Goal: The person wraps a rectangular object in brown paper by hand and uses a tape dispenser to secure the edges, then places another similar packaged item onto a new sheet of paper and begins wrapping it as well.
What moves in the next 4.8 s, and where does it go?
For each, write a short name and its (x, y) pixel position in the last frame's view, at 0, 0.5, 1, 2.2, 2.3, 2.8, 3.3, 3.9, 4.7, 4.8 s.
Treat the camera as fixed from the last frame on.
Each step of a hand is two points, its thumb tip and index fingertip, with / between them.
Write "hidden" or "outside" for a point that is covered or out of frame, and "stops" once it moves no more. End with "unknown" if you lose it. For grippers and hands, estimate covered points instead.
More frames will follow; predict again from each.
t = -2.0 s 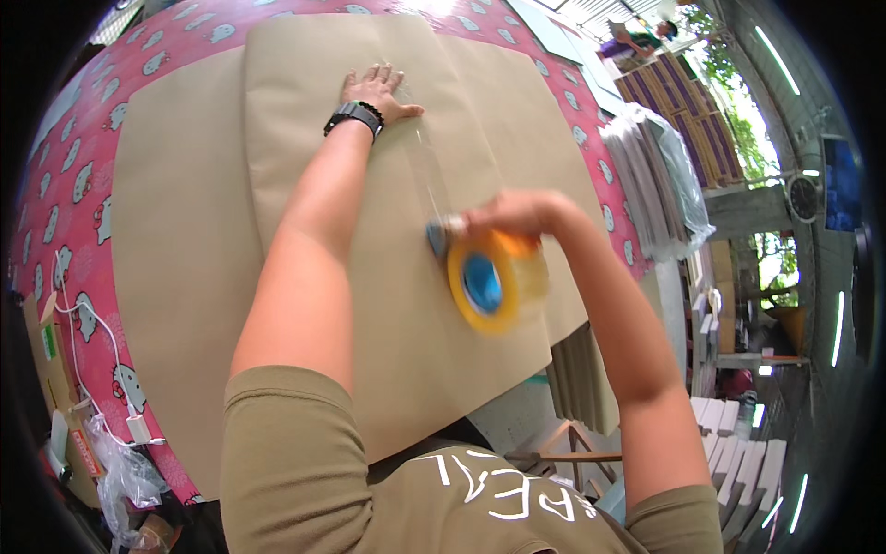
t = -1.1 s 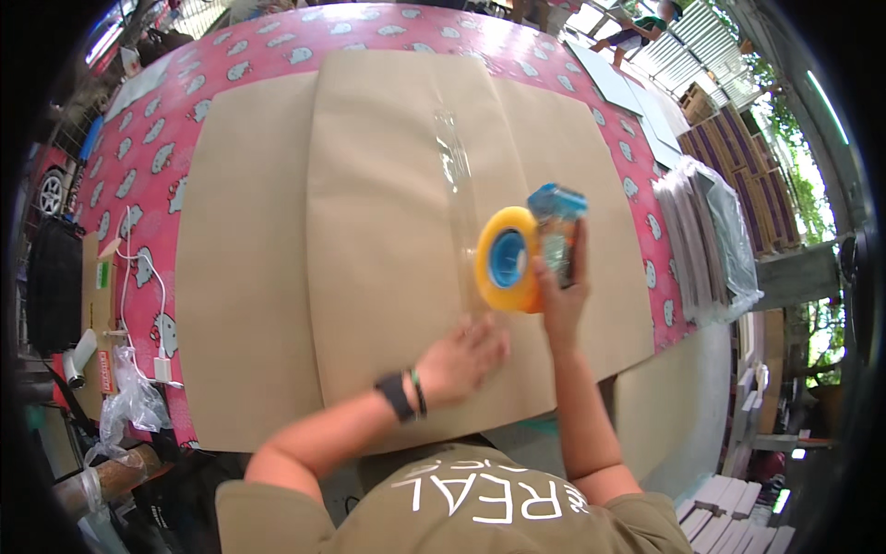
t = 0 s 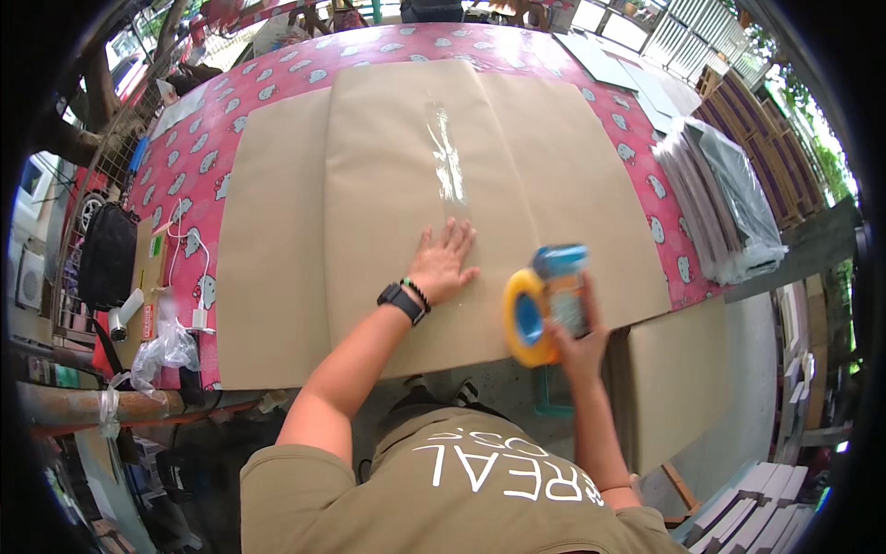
blue and orange tape dispenser with yellowish roll: (544, 310) (629, 264) stops
rectangular package wrapped in brown paper: (426, 197) (426, 197) (444, 207) (428, 215) (426, 214) (422, 209) (431, 206) stops
left hand: (475, 266)/(472, 230) (469, 389)/(480, 378) (397, 199)/(399, 174) (350, 141)/(334, 122) (327, 181)/(316, 166) (362, 267)/(363, 232) (344, 316)/(366, 276) (349, 309)/(364, 277) (349, 304)/(372, 292) (347, 304)/(371, 294)
right hand: (545, 319)/(588, 269) (602, 280)/(624, 262) (476, 342)/(481, 333) (406, 364)/(420, 357) (413, 352)/(427, 344) (369, 383)/(381, 355) (400, 332)/(405, 312) (333, 352)/(345, 330) (363, 310)/(363, 306) (359, 309)/(361, 305)

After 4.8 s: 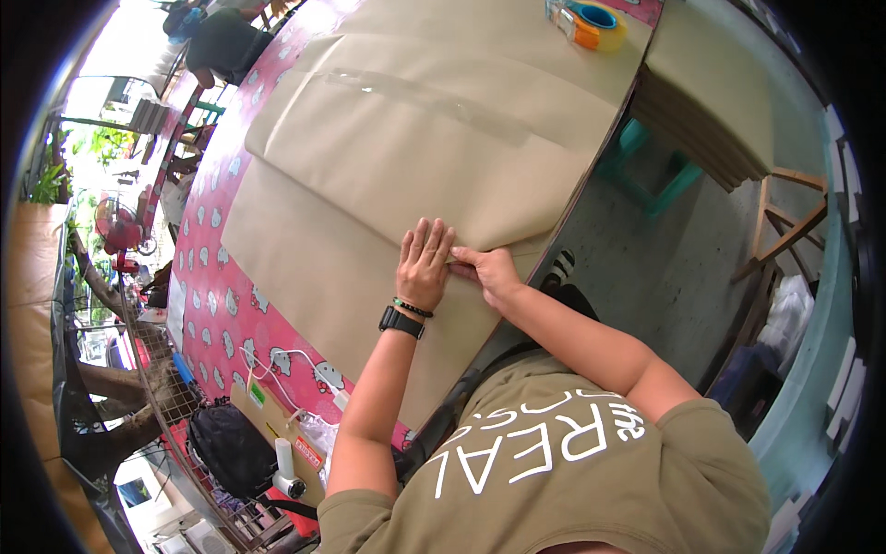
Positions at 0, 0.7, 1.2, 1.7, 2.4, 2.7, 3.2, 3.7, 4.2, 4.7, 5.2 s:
left hand: (441, 258)/(450, 228) (482, 246)/(476, 200) (522, 81)/(493, 60) (516, 83)/(471, 67) (500, 133)/(456, 112) unknown
right hand: (454, 248)/(452, 245) (626, 157)/(636, 132) (527, 167)/(518, 131) (560, 138)/(549, 136) (526, 91)/(526, 113) (541, 111)/(540, 129) (530, 80)/(512, 71) (540, 123)/(496, 113) (509, 152)/(465, 139) (425, 285)/(383, 289) (542, 97)/(507, 79)

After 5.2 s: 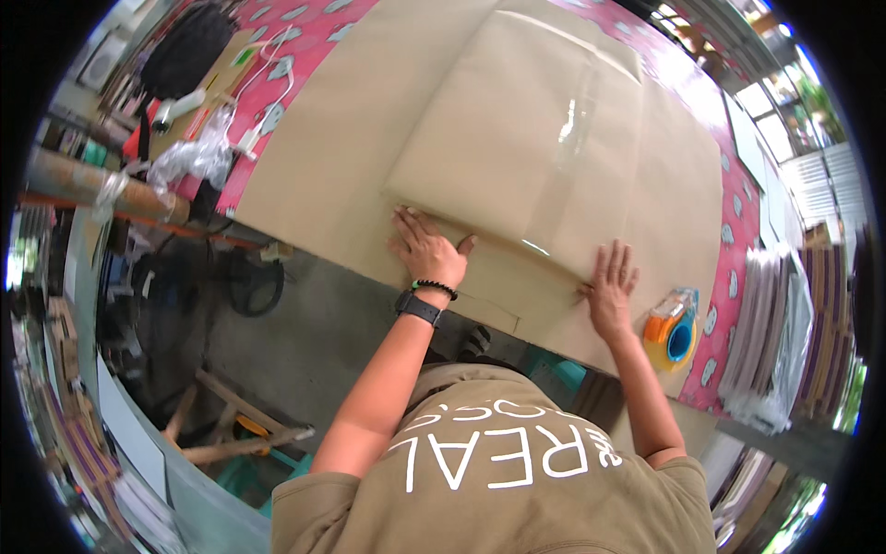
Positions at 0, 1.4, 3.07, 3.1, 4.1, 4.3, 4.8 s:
blue and orange tape dispenser with yellowish roll: (671, 330) (671, 330) (490, 193) (487, 193) (499, 193) (484, 180) (492, 184)
left hand: (470, 239)/(410, 209) (401, 160)/(398, 154) (438, 133)/(409, 114) (432, 132)/(407, 113) (464, 137)/(470, 157) (452, 133)/(449, 136) (431, 132)/(401, 110)
right hand: (587, 284)/(601, 248) (502, 243)/(512, 239) (518, 233)/(527, 173) (515, 237)/(524, 175) (536, 246)/(542, 185) (518, 216)/(524, 165) (497, 168)/(508, 151)

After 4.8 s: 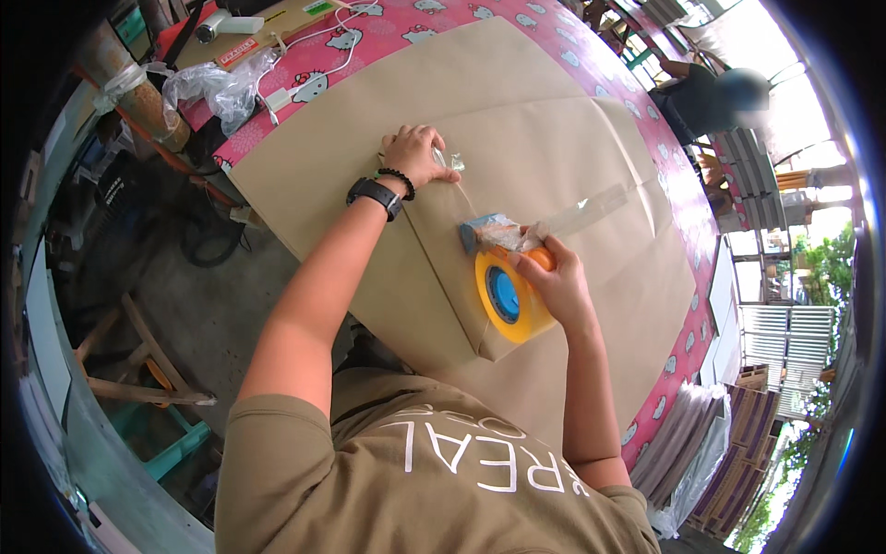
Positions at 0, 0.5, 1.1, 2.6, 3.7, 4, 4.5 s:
blue and orange tape dispenser with yellowish roll: (509, 280) (511, 275) (515, 276) (609, 417) (616, 425) stops
rectangular package wrapped in brown paper: (537, 211) (537, 211) (537, 211) (537, 211) (595, 226) (565, 222) (572, 274)
left hand: (457, 180)/(439, 143) (455, 163)/(464, 129) (483, 198)/(475, 157) (498, 366)/(524, 338) (576, 210)/(580, 185) (502, 110)/(489, 105) (453, 223)/(441, 219)
right hand: (512, 256)/(525, 239) (510, 240)/(531, 228) (488, 235)/(499, 227) (601, 408)/(640, 399) (625, 301)/(640, 290) (567, 306)/(575, 308) (613, 327)/(603, 331)

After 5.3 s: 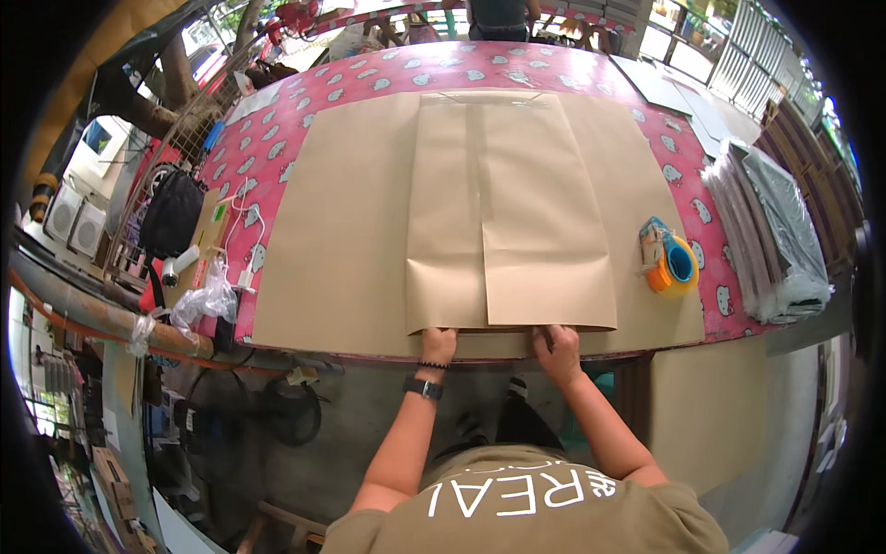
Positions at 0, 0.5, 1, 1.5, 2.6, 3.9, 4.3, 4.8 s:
left hand: (459, 326)/(455, 314) (464, 292)/(462, 290) (460, 288)/(456, 286) (481, 366)/(495, 368) (431, 282)/(451, 235) (434, 271)/(459, 259) (434, 271)/(458, 269) (470, 273)/(488, 233)
right hand: (537, 339)/(536, 325) (539, 283)/(550, 268) (547, 285)/(562, 271) (489, 314)/(501, 295) (526, 296)/(533, 282) (461, 283)/(463, 277) (456, 286)/(458, 287) (602, 365)/(626, 362)

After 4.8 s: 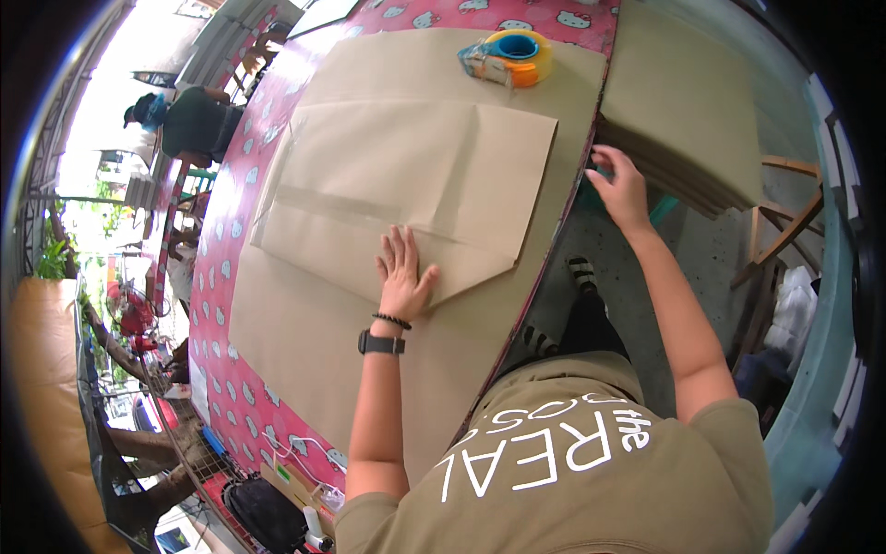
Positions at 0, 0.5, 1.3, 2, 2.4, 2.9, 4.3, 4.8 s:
rectangular package wrapped in brown paper: (395, 191) (395, 191) (395, 191) (395, 191) (395, 191) (395, 191) (385, 196) (373, 249)
left hand: (439, 266)/(407, 229) (483, 111)/(444, 103) (470, 144)/(440, 124) (462, 143)/(439, 129) (457, 130)/(440, 119) (449, 165)/(409, 150) (354, 308)/(347, 313) (337, 329)/(336, 338)
right hand: (592, 173)/(601, 147) (515, 181)/(508, 165) (523, 228)/(534, 264) (504, 189)/(499, 185) (508, 176)/(489, 167) (487, 119)/(492, 145) (465, 116)/(470, 110) (480, 196)/(495, 193)

